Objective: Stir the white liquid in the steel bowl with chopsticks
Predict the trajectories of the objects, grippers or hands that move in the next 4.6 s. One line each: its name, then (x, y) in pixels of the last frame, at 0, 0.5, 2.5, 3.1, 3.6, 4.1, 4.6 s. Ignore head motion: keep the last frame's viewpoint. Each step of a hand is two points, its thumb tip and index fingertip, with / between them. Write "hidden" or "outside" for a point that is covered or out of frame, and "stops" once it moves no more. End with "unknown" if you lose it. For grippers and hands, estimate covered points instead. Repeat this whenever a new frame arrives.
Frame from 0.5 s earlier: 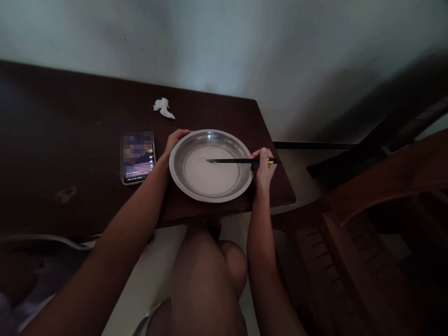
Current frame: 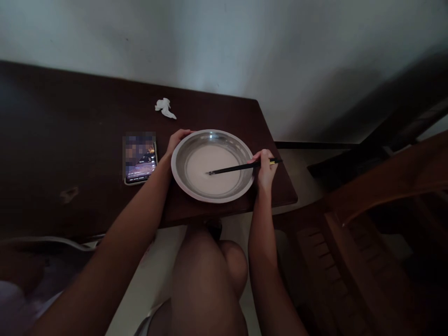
pair of black chopsticks: (244, 167) (250, 163) (245, 168) (251, 162) (251, 166) (244, 163) (254, 159)
right hand: (266, 147)/(255, 158) (270, 147)/(259, 158) (268, 148)/(257, 159) (275, 147)/(262, 157) (273, 149)/(260, 160) (265, 148)/(255, 157) (274, 138)/(262, 150)

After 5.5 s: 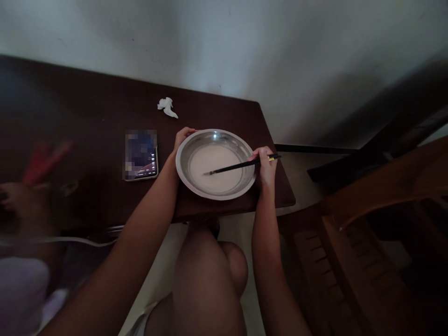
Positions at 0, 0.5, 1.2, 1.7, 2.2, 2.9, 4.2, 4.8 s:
pair of black chopsticks: (245, 164) (252, 161) (252, 160) (249, 164) (249, 158) (249, 159) (251, 164) (254, 161)

